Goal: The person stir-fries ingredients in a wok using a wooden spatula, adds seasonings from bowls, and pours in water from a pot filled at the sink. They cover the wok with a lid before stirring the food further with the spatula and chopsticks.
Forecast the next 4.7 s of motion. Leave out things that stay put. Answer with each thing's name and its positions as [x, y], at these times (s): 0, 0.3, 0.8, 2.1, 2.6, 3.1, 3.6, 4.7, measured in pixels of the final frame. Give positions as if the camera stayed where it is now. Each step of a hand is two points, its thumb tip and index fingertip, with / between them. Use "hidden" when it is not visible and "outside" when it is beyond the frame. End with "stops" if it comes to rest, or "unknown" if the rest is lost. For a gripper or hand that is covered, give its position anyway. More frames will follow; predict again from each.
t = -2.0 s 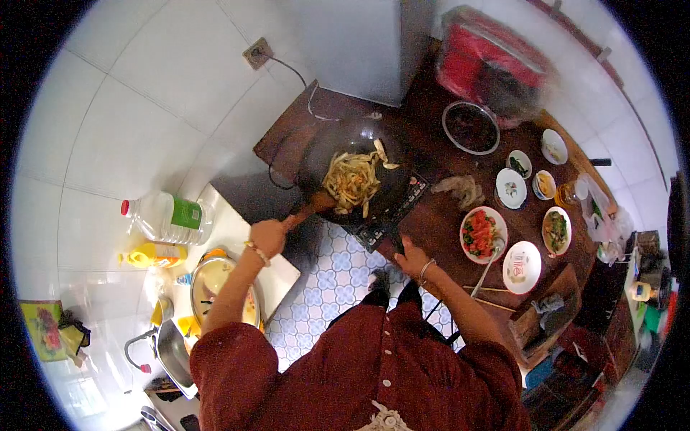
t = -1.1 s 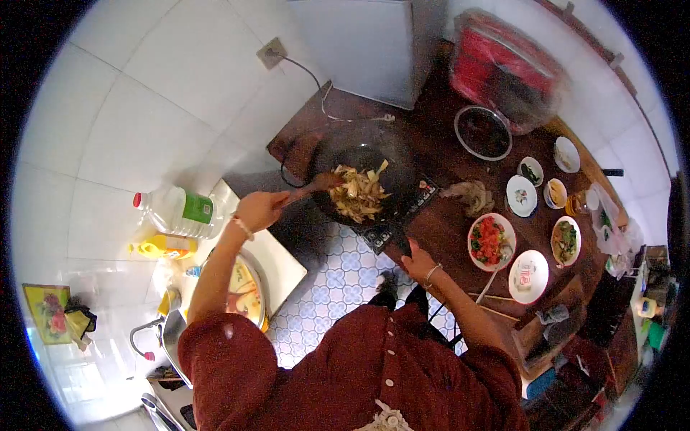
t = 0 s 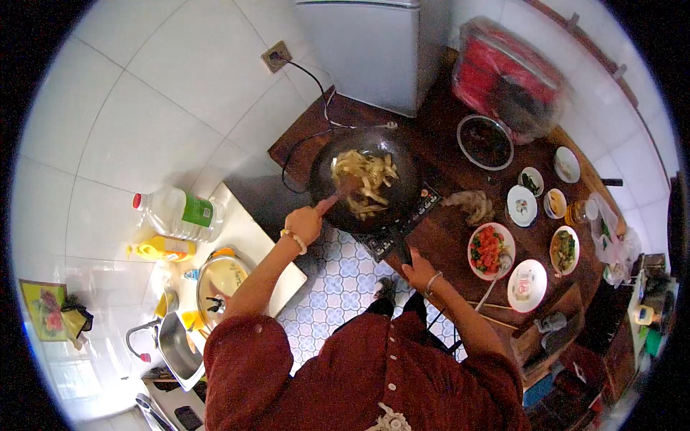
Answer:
wooden spatula: [336, 196] [349, 193] [342, 204] [361, 208] [361, 209] [333, 206] [361, 188] [367, 185]
left hand: [321, 216]/[330, 199] [332, 218]/[336, 202] [323, 228]/[336, 209] [341, 231]/[348, 216] [342, 232]/[349, 217] [295, 233]/[304, 214] [341, 219]/[341, 202] [344, 223]/[342, 204]
right hand: [403, 265]/[411, 244] [403, 266]/[413, 245] [403, 266]/[413, 246] [405, 265]/[414, 242] [408, 262]/[416, 239] [433, 255]/[438, 240] [528, 220]/[529, 224] [531, 224]/[533, 228]

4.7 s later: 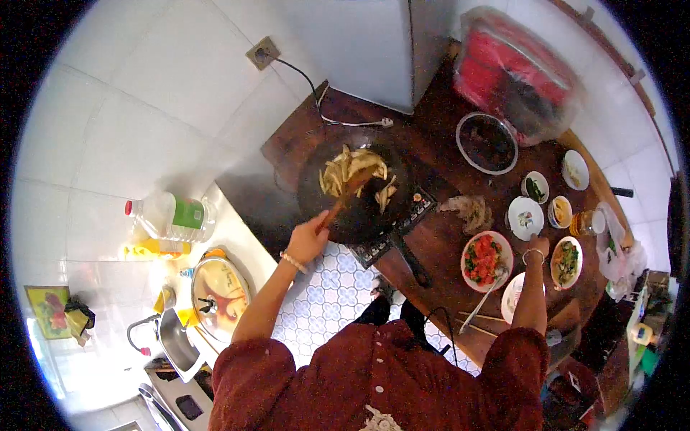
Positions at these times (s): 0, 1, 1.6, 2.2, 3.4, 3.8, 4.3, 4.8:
wooden spatula: [345, 197] [347, 215] [330, 210] [341, 211] [330, 223] stops
small white saucer with flower print: [525, 219] [457, 192] stops
white enamel mug with blue rim: hidden [523, 219] [523, 219] [524, 215] [386, 247] [373, 244] [379, 239] [431, 233]
small seasoning spoon: hidden [523, 216] [523, 216] [523, 216] [392, 230] [392, 236] [398, 234] [348, 179]
left hand: [325, 233]/[324, 212] [321, 249]/[326, 228] [308, 242]/[316, 222] [325, 255]/[323, 229] [355, 256]/[353, 253] [358, 256]/[355, 257] [363, 252]/[362, 257] [315, 189]/[315, 192]
right hand: [532, 235]/[534, 239] [473, 213]/[470, 212] [530, 244]/[532, 241] [526, 234]/[526, 234] [418, 258]/[426, 255] [404, 257]/[408, 252] [410, 253]/[414, 248] [459, 248]/[467, 249]

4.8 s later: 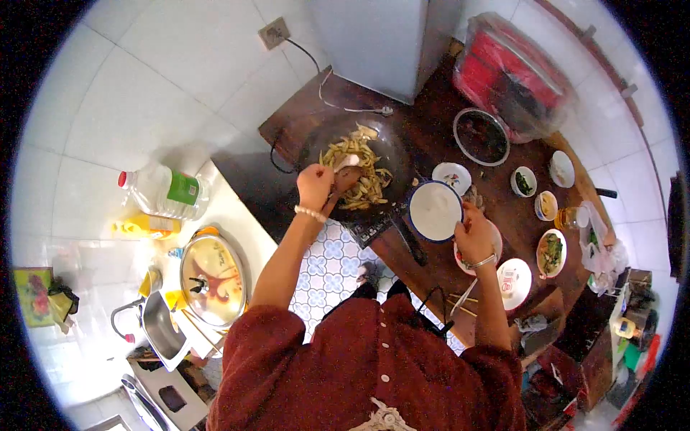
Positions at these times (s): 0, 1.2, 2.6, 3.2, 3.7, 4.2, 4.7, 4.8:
white enamel mug with blue rim: [436, 210] [430, 216] [423, 219] [429, 217] [432, 223] [517, 217] stops
small seasoning spoon: [345, 163] [419, 225] [409, 226] [408, 223] [412, 227] [518, 209] stops
left hand: [323, 165]/[322, 168] [418, 229]/[415, 228] [403, 230]/[400, 230] [391, 225]/[391, 229] [413, 233]/[408, 218] [375, 247]/[373, 227] [348, 280]/[344, 263] [341, 289]/[337, 272]
right hand: [461, 225]/[469, 226] [455, 231]/[464, 234] [450, 234]/[457, 236] [455, 232]/[461, 231] [457, 235]/[463, 237] [524, 232]/[525, 236] [524, 230]/[523, 231] [525, 236]/[524, 236]

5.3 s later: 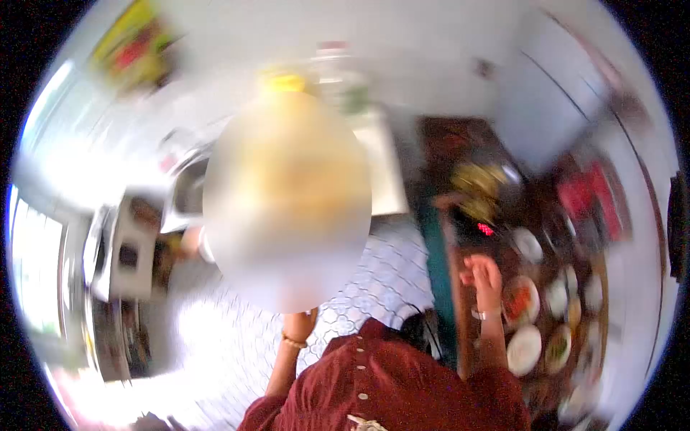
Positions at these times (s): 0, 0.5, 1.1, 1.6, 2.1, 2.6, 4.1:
long-handled steel pot: hidden [105, 218] [105, 218] [105, 218] [105, 218] [102, 216] [138, 203]
left hand: [313, 301]/[311, 286] [195, 395]/[185, 392] [138, 359]/[132, 358] [100, 328]/[96, 327] [93, 310]/[91, 310] [90, 308]/[88, 307] [154, 176]/[158, 172]
right hand: [479, 264]/[475, 259] [183, 311]/[180, 310] [108, 282]/[109, 283] [94, 266]/[94, 266] [101, 238]/[105, 230] [103, 233]/[106, 232] [138, 243]/[144, 242]

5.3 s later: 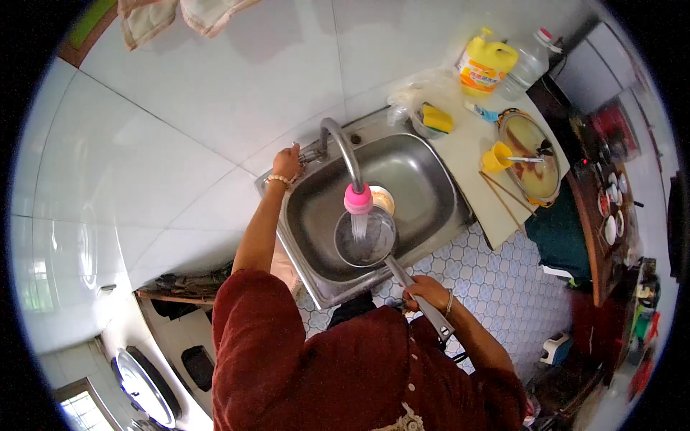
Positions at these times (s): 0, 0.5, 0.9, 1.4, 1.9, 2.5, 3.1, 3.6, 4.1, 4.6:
wooden spatula: hidden hidden hidden hidden hidden hidden [625, 160] [606, 142] [616, 139] [606, 123]
long-handled steel pot: [368, 239] [370, 238] [376, 234] [382, 231] [423, 233] [604, 254] [643, 199] [639, 163] [632, 146] [632, 142]
left hand: [298, 147]/[299, 156] [297, 147]/[299, 153] [298, 147]/[302, 151] [295, 143]/[299, 148] [287, 150]/[295, 155] [427, 238]/[420, 222] [581, 184]/[581, 176] [591, 158]/[592, 145] [598, 144]/[596, 144] [591, 132]/[589, 128]
right hand: [406, 288]/[407, 294] [408, 290]/[409, 295] [417, 291]/[409, 289] [421, 292]/[420, 295] [456, 302]/[448, 300] [586, 322]/[576, 312] [633, 248]/[626, 240] [636, 205]/[631, 200] [632, 181]/[626, 177] [632, 176]/[626, 173]

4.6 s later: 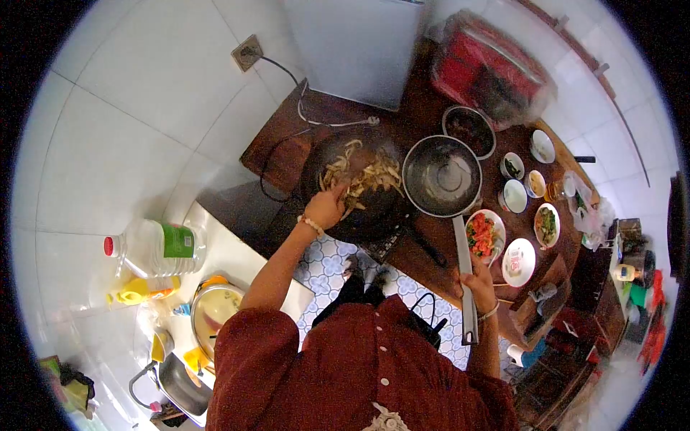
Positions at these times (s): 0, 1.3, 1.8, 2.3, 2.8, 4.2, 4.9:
wooden spatula: [348, 175] [302, 214] [346, 176] [300, 219] [349, 187] [363, 205] [309, 217]
long-handled steel pot: [443, 180] [442, 180] [432, 173] [413, 166] [420, 158] [447, 170] [391, 166]
left hand: [340, 203]/[343, 187] [270, 235]/[288, 220] [331, 204]/[333, 186] [271, 238]/[285, 221] [336, 215]/[339, 199] [345, 229]/[353, 212] [289, 239]/[299, 222]
right hand: [462, 275]/[457, 255] [458, 271]/[456, 248] [454, 265]/[450, 241] [443, 253]/[439, 228] [447, 250]/[444, 225] [468, 266]/[464, 241] [429, 253]/[424, 229]

